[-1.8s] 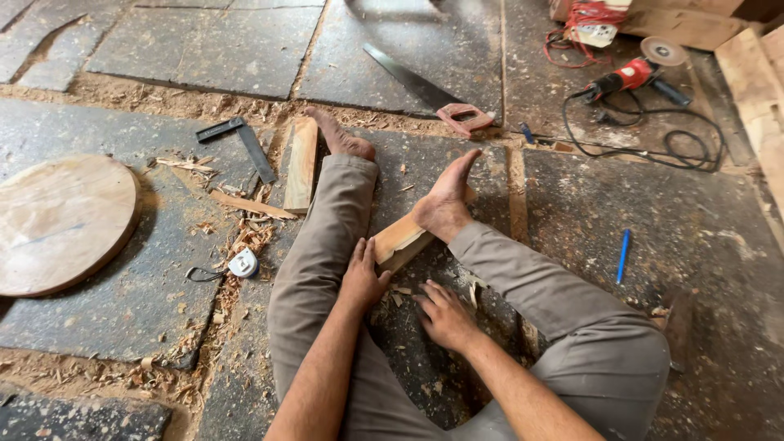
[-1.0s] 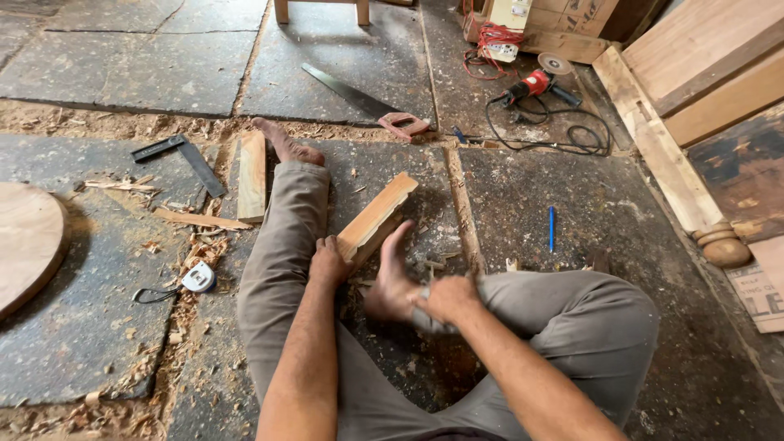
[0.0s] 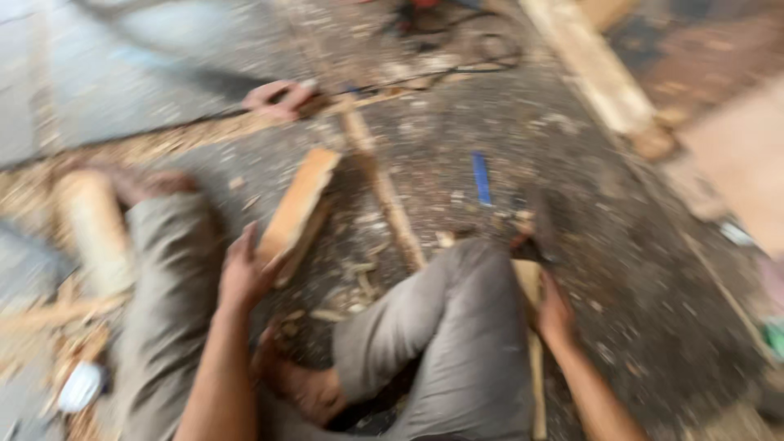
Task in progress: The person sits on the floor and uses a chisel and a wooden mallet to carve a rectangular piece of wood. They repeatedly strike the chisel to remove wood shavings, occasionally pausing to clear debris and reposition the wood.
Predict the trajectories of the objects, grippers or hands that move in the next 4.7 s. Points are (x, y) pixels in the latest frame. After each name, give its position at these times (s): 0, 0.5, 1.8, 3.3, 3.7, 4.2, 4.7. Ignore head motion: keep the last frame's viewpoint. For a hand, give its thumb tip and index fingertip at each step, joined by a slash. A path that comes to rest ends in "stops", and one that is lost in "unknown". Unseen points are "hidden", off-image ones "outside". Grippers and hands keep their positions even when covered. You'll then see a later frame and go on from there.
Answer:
pale wooden mallet: (530, 325) (558, 254) (332, 335) (336, 321) (379, 319) (368, 310) (377, 298)
left hand: (288, 254)/(253, 222) (288, 269)/(266, 237) (347, 281)/(342, 261) (268, 150)/(260, 159) (286, 150)/(273, 160) (288, 160)/(273, 158) (285, 156)/(270, 151)
right hand: (545, 289)/(543, 256) (539, 262)/(555, 230) (474, 245)/(474, 221) (320, 340)/(346, 280) (372, 328)/(373, 286) (363, 324)/(362, 277) (368, 315)/(362, 294)

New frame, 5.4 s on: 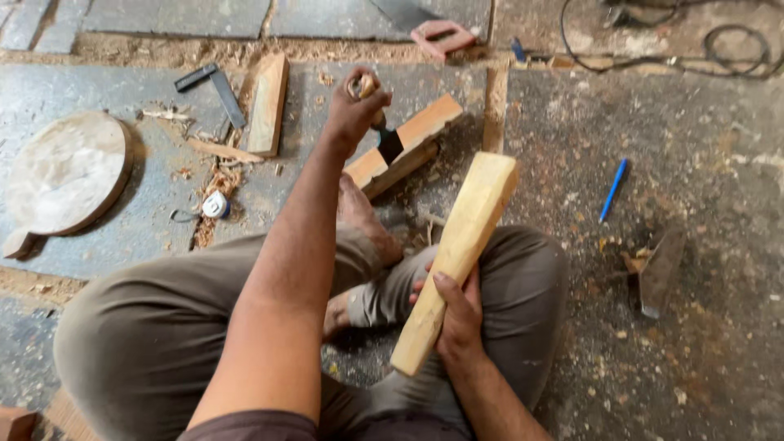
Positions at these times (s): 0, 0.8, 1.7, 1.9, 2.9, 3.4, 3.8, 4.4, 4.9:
pale wooden mallet: (456, 261) (530, 197) (474, 37) (423, 57) (513, 167) (510, 174) (508, 178) (502, 176) (508, 174)
wood-handled chisel with teal blade: (374, 113) (386, 100) (407, 110) (405, 112) (430, 103) (412, 99) (386, 153) (386, 144) (390, 93)
left hand: (390, 93)/(380, 86) (403, 76)/(394, 85) (429, 102)/(417, 112) (428, 110)/(419, 113) (447, 99)/(435, 100) (437, 95)/(426, 89) (405, 168)/(391, 147) (404, 146)/(388, 125) (416, 83)/(401, 89)
right hand: (438, 274)/(449, 248) (495, 250)/(545, 195) (451, 80)/outside (434, 129)/(429, 34) (495, 182)/(509, 165) (496, 186)/(508, 170) (492, 187)/(504, 172) (486, 187)/(502, 170) (495, 183)/(507, 166)

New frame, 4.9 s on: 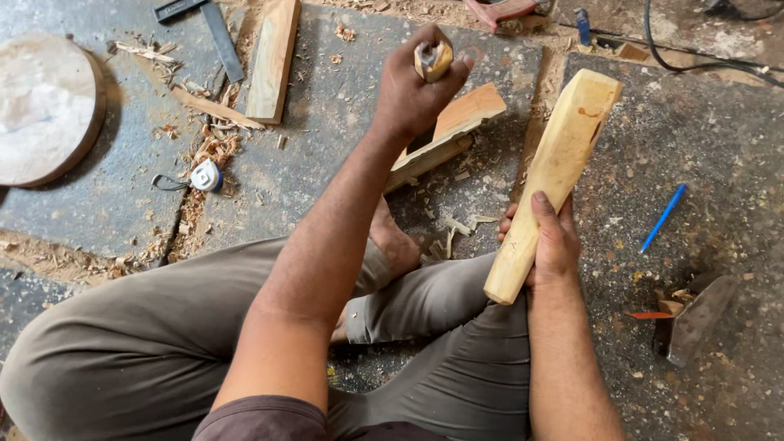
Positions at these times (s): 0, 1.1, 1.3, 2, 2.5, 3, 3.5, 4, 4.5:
pale wooden mallet: (551, 184) (508, 50) (594, 57) (432, 104) (442, 55) (494, 161) (475, 183) (484, 182) (491, 180)
wood-handled chisel with teal blade: (430, 70) (421, 101) (415, 101) (416, 147) (408, 116) (374, 124) (398, 83) (386, 89) (414, 69)
left hand: (465, 61)/(444, 66) (450, 84)/(438, 84) (443, 88)/(434, 89) (436, 100)/(429, 85) (429, 104)/(430, 90) (394, 109)/(385, 105) (429, 68)/(412, 74) (407, 55)/(397, 68) (438, 57)/(428, 63)
right hand: (536, 195)/(549, 171) (518, 118)/outside (482, 116)/outside (459, 170)/(456, 72) (456, 150)/(475, 21) (474, 195)/(536, 115) (463, 207)/(490, 150) (471, 202)/(498, 146) (477, 197)/(509, 144)

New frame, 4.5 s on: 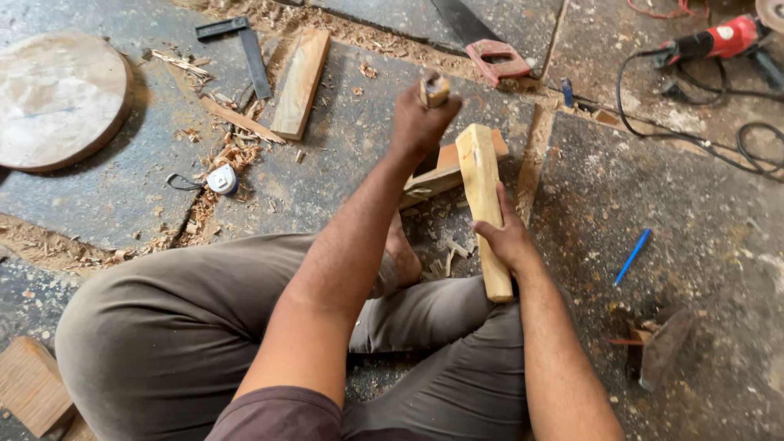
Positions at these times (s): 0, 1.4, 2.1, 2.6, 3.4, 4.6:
pale wooden mallet: (485, 211) (531, 156) (518, 242) (627, 178) (494, 116) (522, 255)
wood-handled chisel with teal blade: (431, 108) (466, 109) (461, 127) (406, 140) (436, 132) (472, 139)
left hand: (453, 101)/(444, 105) (482, 115)/(480, 91) (481, 134)/(476, 116) (439, 123)/(427, 129) (456, 129)/(446, 119) (506, 140)/(494, 135)
right hand: (472, 225)/(502, 181) (474, 102)/(500, 66) (500, 259)/(525, 235) (584, 223)/(619, 174) (470, 155)/(496, 77) (505, 255)/(498, 244)

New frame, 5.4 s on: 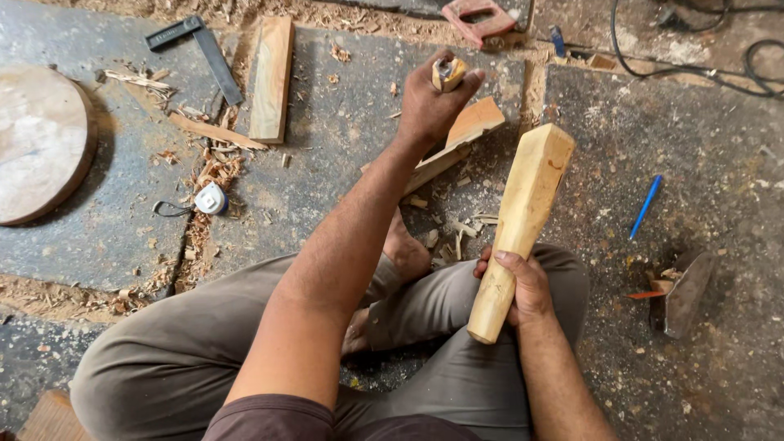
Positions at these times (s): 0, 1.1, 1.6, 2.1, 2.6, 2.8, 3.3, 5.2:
pale wooden mallet: (521, 230) (489, 110) (604, 97) (579, 191) (608, 300) (572, 313) (571, 320) hidden
wood-handled chisel with teal blade: (445, 86) (442, 98) (451, 105) (489, 215) (550, 292) (518, 313) (521, 328) hidden
left hand: (481, 73)/(463, 81) (466, 86)/(460, 68) (474, 105)/(464, 99) (537, 181)/(517, 180) (437, 105)/(436, 98) (404, 151)/(388, 115) (407, 192)/(397, 135) (416, 169)/(426, 117)
right hand: (501, 256)/(495, 243) (501, 143)/(543, 59) (550, 179)/(601, 118) (528, 246)/(539, 203) (570, 336)/(581, 307) (546, 352)/(556, 321) (550, 359)/(556, 330) unknown

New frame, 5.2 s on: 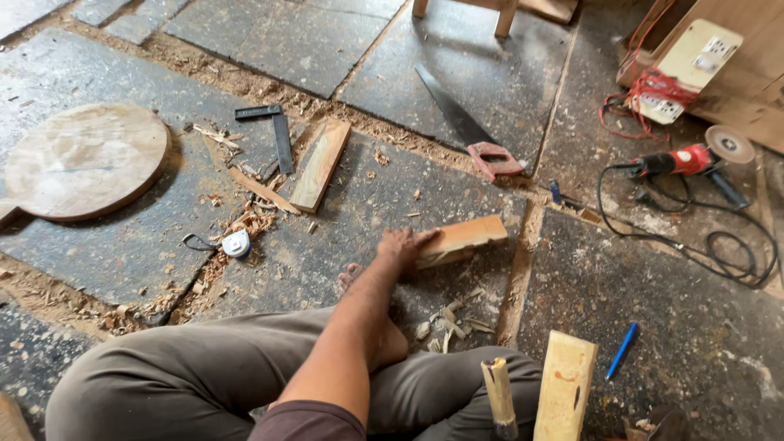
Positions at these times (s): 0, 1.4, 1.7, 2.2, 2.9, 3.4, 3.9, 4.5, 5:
rectangular orange-brown wood block: (451, 243) (415, 244) (415, 244) (415, 244) (415, 244) (415, 250) (425, 261) (432, 261) (436, 259)
pale wooden mallet: hidden outside outside outside (588, 405) (585, 433) (588, 414) outside outside
wood-handled chisel with teal blade: hidden (532, 415) (562, 422) outside (581, 385) (578, 415) (565, 394) outside (536, 412)
left hand: (421, 268)/(439, 227) (345, 182)/(346, 167) (320, 145)/(344, 124) unknown

